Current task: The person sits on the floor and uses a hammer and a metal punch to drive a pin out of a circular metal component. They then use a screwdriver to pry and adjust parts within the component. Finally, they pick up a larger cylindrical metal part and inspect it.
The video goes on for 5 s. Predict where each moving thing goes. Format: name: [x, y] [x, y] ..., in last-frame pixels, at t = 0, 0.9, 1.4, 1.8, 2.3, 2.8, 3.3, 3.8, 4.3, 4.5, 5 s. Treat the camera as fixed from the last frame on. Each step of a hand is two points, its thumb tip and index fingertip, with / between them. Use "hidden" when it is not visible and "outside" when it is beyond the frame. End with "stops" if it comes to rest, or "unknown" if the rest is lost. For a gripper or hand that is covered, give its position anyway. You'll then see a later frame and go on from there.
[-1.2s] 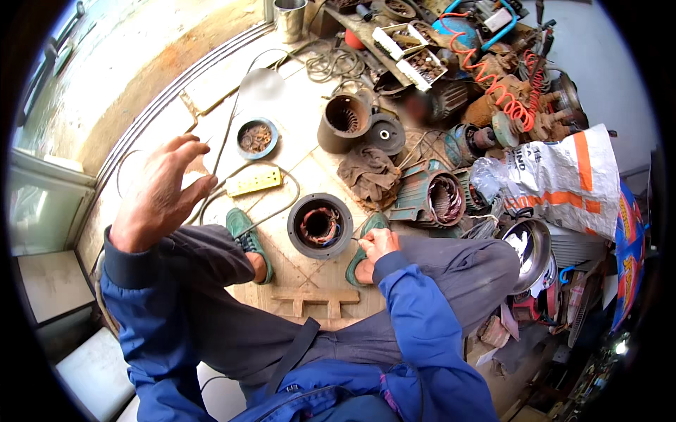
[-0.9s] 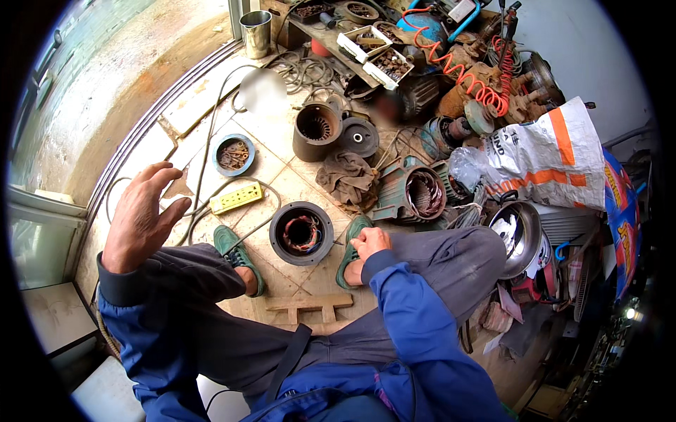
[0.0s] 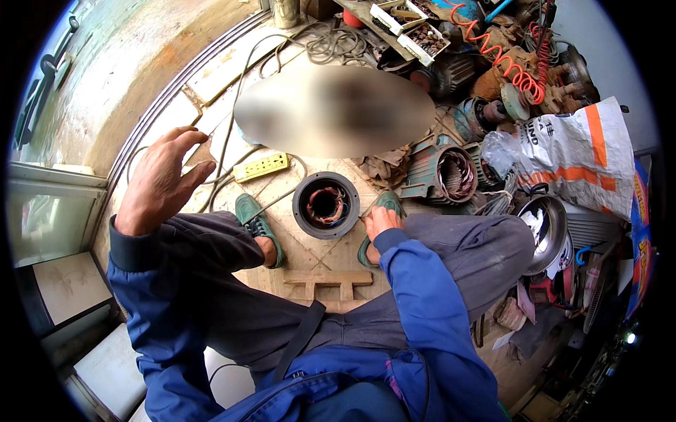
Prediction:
metal motor rotor with shaft and round end plate: [380, 83] [380, 83] [380, 83] [380, 83] [380, 83] [383, 96] [384, 86] [421, 90] [474, 116] [470, 167] [452, 198]
left hand: [208, 165]/[200, 141] [288, 178]/[281, 146] [313, 179]/[304, 166] [316, 177]/[307, 185] [322, 188]/[314, 193] [322, 199]/[314, 195] [322, 210]/[315, 197] [319, 197]/[312, 180] [320, 172]/[312, 154] [328, 177]/[319, 154] [414, 255]/[392, 204]
right hand: [366, 218]/[374, 218] [479, 139]/[485, 142] [324, 172]/[327, 172] [387, 177]/[388, 175] [369, 76]/[371, 74] [341, 99]/[342, 94] [352, 70]/[365, 80] [421, 55]/[429, 80] [507, 56]/[508, 99] [539, 102]/[531, 145] [532, 131]/[525, 158]

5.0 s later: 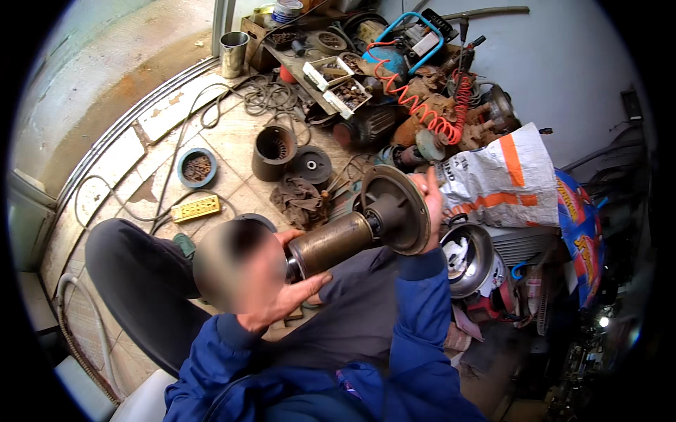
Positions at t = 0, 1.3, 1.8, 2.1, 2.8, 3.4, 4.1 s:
metal motor rotor with shaft and round end plate: [357, 229] [316, 224] [299, 220] [280, 214] [286, 206] [248, 234] [218, 241]
left hand: [322, 275]/[299, 232] [287, 261]/[250, 225] [270, 245]/[244, 221] [247, 238]/[217, 210] [249, 234]/[234, 192] [195, 245]/[181, 212] [150, 227]/[155, 206]
right hand: [432, 165]/[424, 189] [334, 208]/[324, 190] [348, 179]/[323, 179] [343, 175]/[318, 182] [354, 182]/[332, 182] [307, 219]/[278, 218] [298, 270]/[303, 261]

